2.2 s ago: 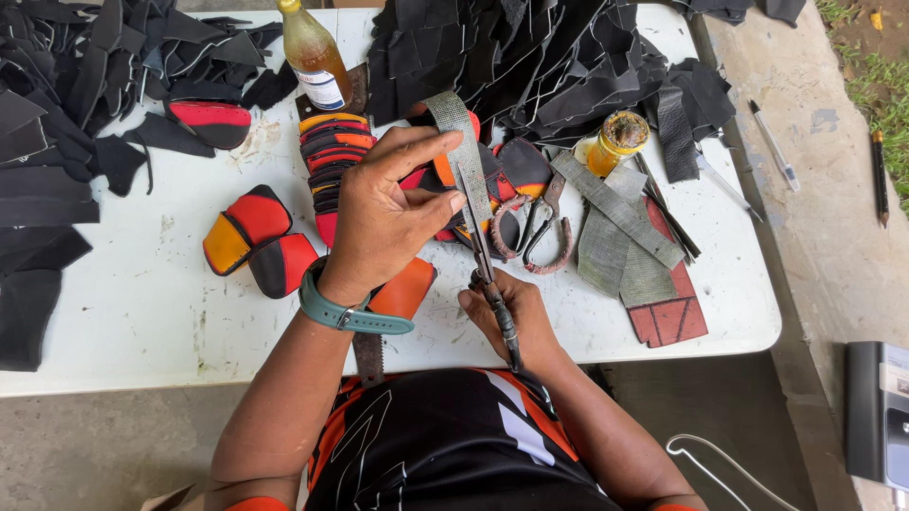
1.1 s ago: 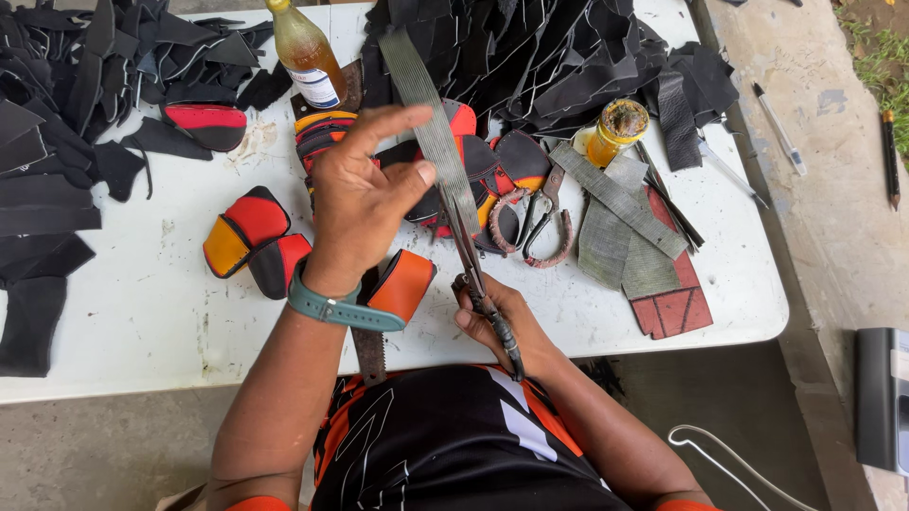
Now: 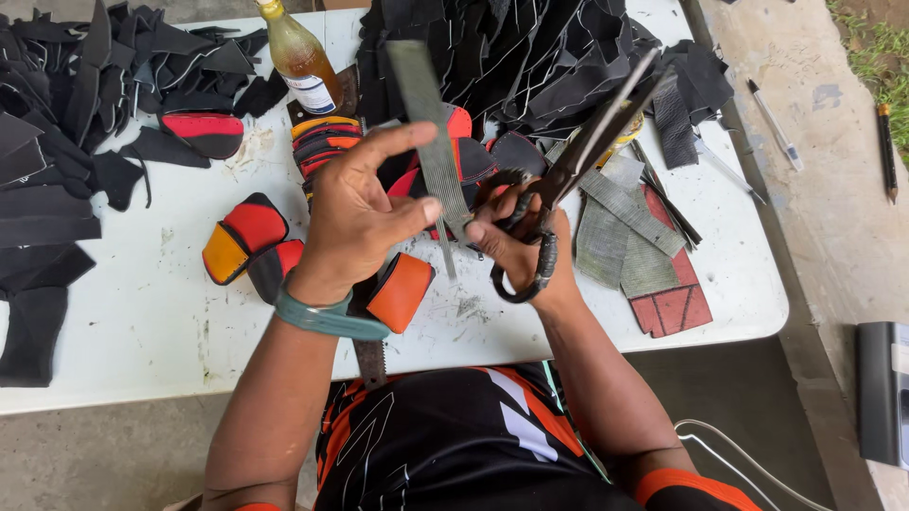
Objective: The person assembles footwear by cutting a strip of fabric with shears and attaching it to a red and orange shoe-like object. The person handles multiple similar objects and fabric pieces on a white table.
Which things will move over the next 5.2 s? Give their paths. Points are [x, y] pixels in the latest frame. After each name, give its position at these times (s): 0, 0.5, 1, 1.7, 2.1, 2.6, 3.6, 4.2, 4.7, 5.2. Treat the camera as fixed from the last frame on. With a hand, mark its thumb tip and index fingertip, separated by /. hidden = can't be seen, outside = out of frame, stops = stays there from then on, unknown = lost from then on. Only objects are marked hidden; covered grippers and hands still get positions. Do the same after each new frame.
large metal shears with black wrapped handles: [558, 182] [490, 302] [488, 300] [489, 312] [478, 296] [476, 288] stops
gray textured fabric strip: [435, 149] [412, 145] [419, 144] [412, 141] [436, 158] [457, 179] [442, 130] [441, 146] [451, 171] [448, 173]
left hand: [437, 201]/[429, 124] [408, 181]/[392, 99] [409, 189]/[398, 100] [411, 200]/[398, 106] [433, 218]/[432, 125] [455, 244]/[450, 142] [441, 202]/[447, 132] [445, 216]/[443, 127] [448, 227]/[458, 143] [436, 205]/[451, 130]
right hand: [473, 228]/[505, 213] [475, 346]/[496, 340] [478, 345]/[493, 338] [474, 350]/[494, 348] [465, 338]/[481, 335] [447, 309]/[457, 304] [455, 304]/[467, 310] [451, 314]/[465, 314] [453, 305]/[463, 300] [455, 306]/[467, 306]

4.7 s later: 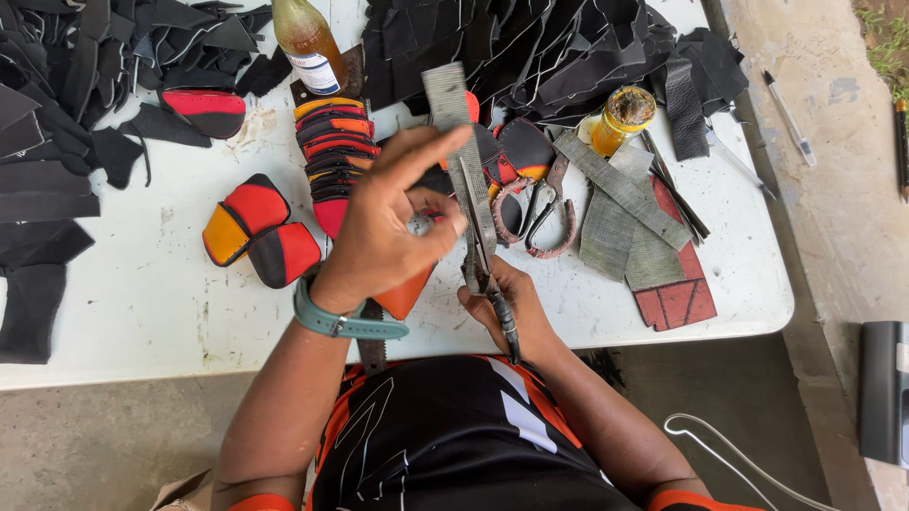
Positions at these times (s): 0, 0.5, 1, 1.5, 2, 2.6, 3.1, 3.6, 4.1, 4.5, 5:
gray textured fabric strip: [462, 156] [458, 159] [458, 159] [459, 156] [484, 171] [472, 194] [469, 191] [468, 191] [463, 190] [464, 192] [461, 201]
left hand: [457, 215]/[470, 127] [445, 192]/[463, 114] [450, 192]/[462, 115] [448, 214]/[464, 122] [471, 236]/[438, 127] [455, 187]/[451, 189] [444, 173]/[445, 179] [446, 176]/[446, 184] [440, 177]/[438, 183] [442, 178]/[440, 185] [432, 182]/[430, 191]

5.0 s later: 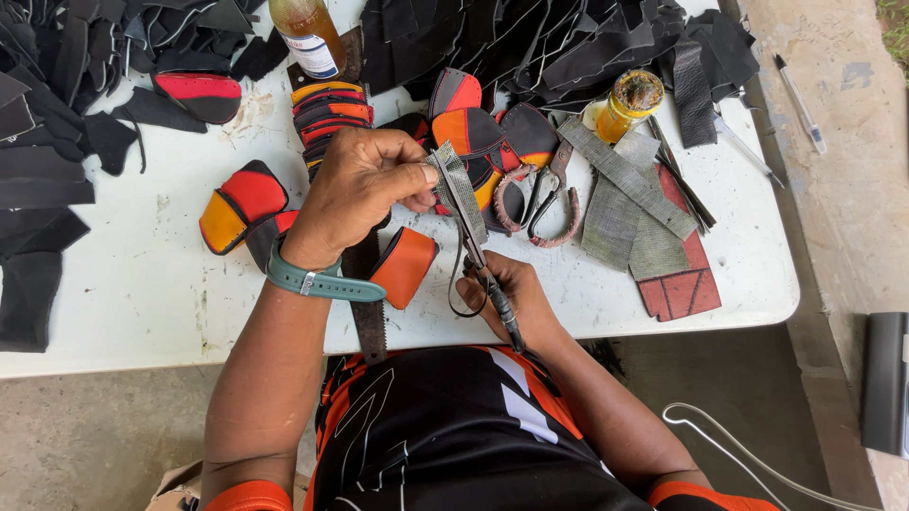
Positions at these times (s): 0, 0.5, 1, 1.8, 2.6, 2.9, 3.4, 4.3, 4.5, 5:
large metal shears with black wrapped handles: [479, 261] [491, 242] [548, 219] [560, 212] [634, 188] [524, 239] [500, 245] [499, 250] stops
gray textured fabric strip: [462, 189] [479, 171] [517, 219] [527, 219] [492, 234] [465, 110] [477, 118] [476, 126] stops
left hand: [432, 169]/[430, 178] [426, 187]/[419, 198] [500, 251]/[505, 196] [501, 294]/[502, 233] [475, 251]/[482, 217] [459, 132]/[459, 94] [473, 151]/[477, 102] [466, 153]/[473, 103] [465, 159]/[469, 108] [463, 164]/[465, 114]
right hand: [466, 277]/[475, 291] [474, 274]/[486, 288] [523, 269]/[530, 282] [537, 260]/[537, 264] [587, 233]/[586, 241] [500, 282]/[509, 278] [474, 273]/[494, 274] [477, 270]/[498, 282] stops

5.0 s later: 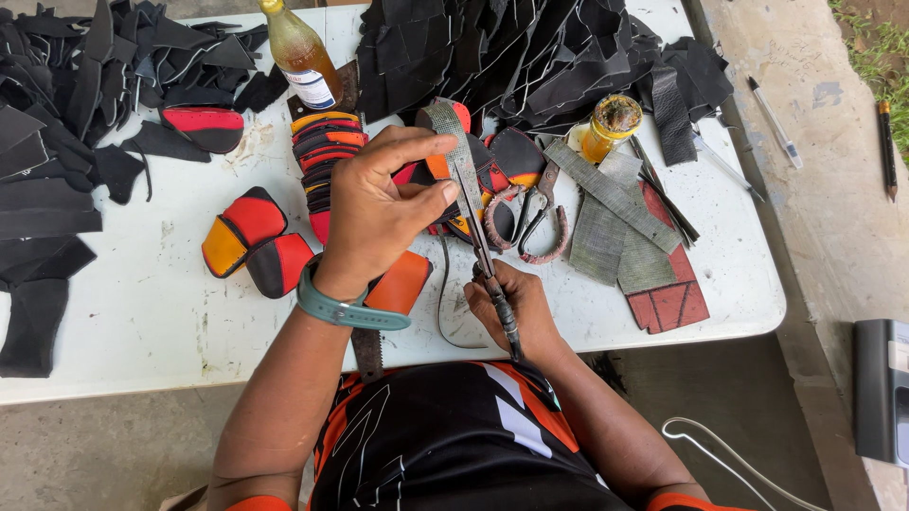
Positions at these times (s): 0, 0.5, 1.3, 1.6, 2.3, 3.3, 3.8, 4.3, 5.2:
large metal shears with black wrapped handles: [487, 271] [477, 272] [471, 273] [481, 272] [479, 276] [490, 274] [597, 206] [500, 291] [489, 264]
gray textured fabric strip: [459, 156] [450, 147] [443, 148] [460, 165] [455, 164] [442, 129] [488, 202] [453, 146] [483, 179]
left hand: [449, 186]/[449, 140] [443, 193]/[446, 94] [440, 186]/[429, 80] [461, 210]/[452, 108] [452, 209]/[441, 93] [445, 173]/[414, 49] [474, 245]/[477, 145] [447, 200]/[447, 91] [475, 240]/[481, 129]
right hand: [468, 290]/[484, 300] [454, 310]/[466, 304] [453, 315]/[462, 308] [455, 305]/[461, 297] [455, 309]/[465, 299] [466, 311]/[472, 296] [518, 248]/[540, 247] [490, 336]/[501, 340] [467, 299]/[472, 289]

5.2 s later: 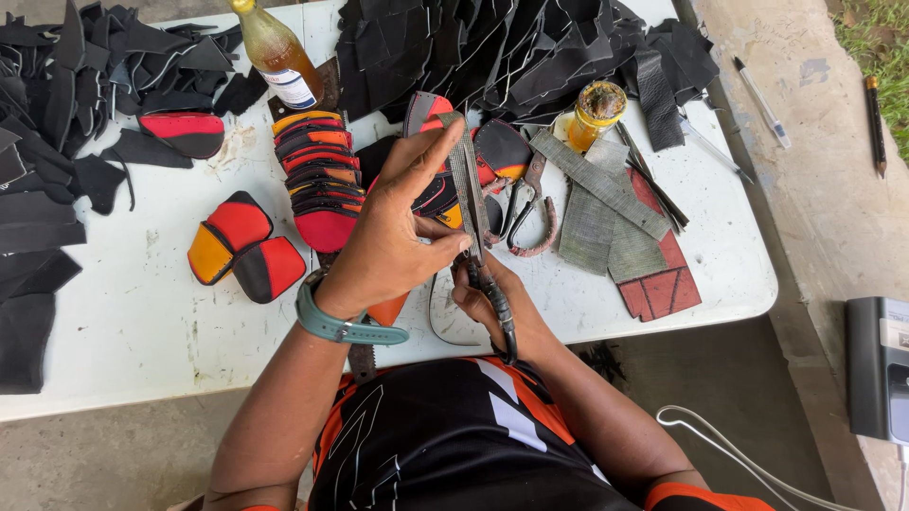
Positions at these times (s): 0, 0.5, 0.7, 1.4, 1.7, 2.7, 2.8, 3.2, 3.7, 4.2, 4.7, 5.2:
large metal shears with black wrapped handles: [477, 258] [469, 271] [471, 274] [471, 270] [471, 267] [473, 268] [473, 266] [472, 265] [462, 274] [472, 265] stops
gray textured fabric strip: [463, 173] [456, 198] [454, 198] [435, 156] [443, 151] [437, 141] [437, 139] [439, 139] [415, 127] [441, 152] stops
left hand: [459, 235]/[458, 122] [439, 199]/[468, 122] [439, 199]/[445, 115] [431, 171]/[421, 103] [444, 191]/[446, 124] [439, 186]/[442, 118] [441, 184]/[442, 115] [438, 187]/[439, 122] [421, 186]/[412, 83] [459, 243]/[438, 124] [436, 192]/[445, 123] [434, 187]/[438, 121]
right hand: [456, 295]/[462, 285] [449, 304]/[460, 294] [450, 304]/[461, 296] [450, 302]/[461, 294] [452, 302]/[462, 289] [456, 294]/[468, 299] [457, 294]/[465, 296] [455, 290]/[469, 298] [447, 318]/[453, 308] [455, 297]/[461, 286] [454, 297]/[468, 292] [455, 295]/[469, 297]

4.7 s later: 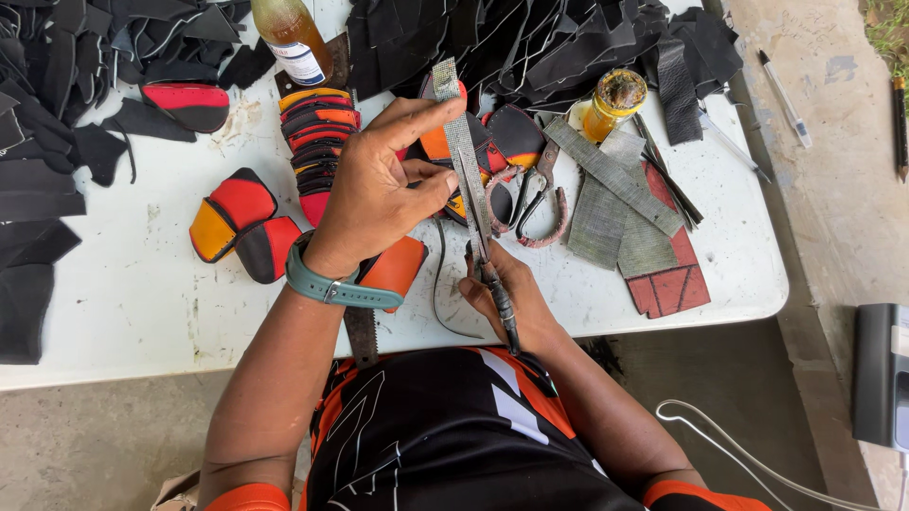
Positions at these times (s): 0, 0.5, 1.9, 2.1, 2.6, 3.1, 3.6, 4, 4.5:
gray textured fabric strip: [459, 139] [452, 136] [467, 166] [478, 166] [473, 169] [473, 170] [475, 176] [470, 180] [465, 169]
left hand: [450, 175]/[463, 101] [448, 169]/[456, 98] [465, 217]/[460, 90] [474, 236]/[422, 96] [454, 154]/[453, 158] [449, 153]/[445, 140] [457, 150]/[456, 140] [452, 163]/[457, 154] [447, 150]/[446, 155]

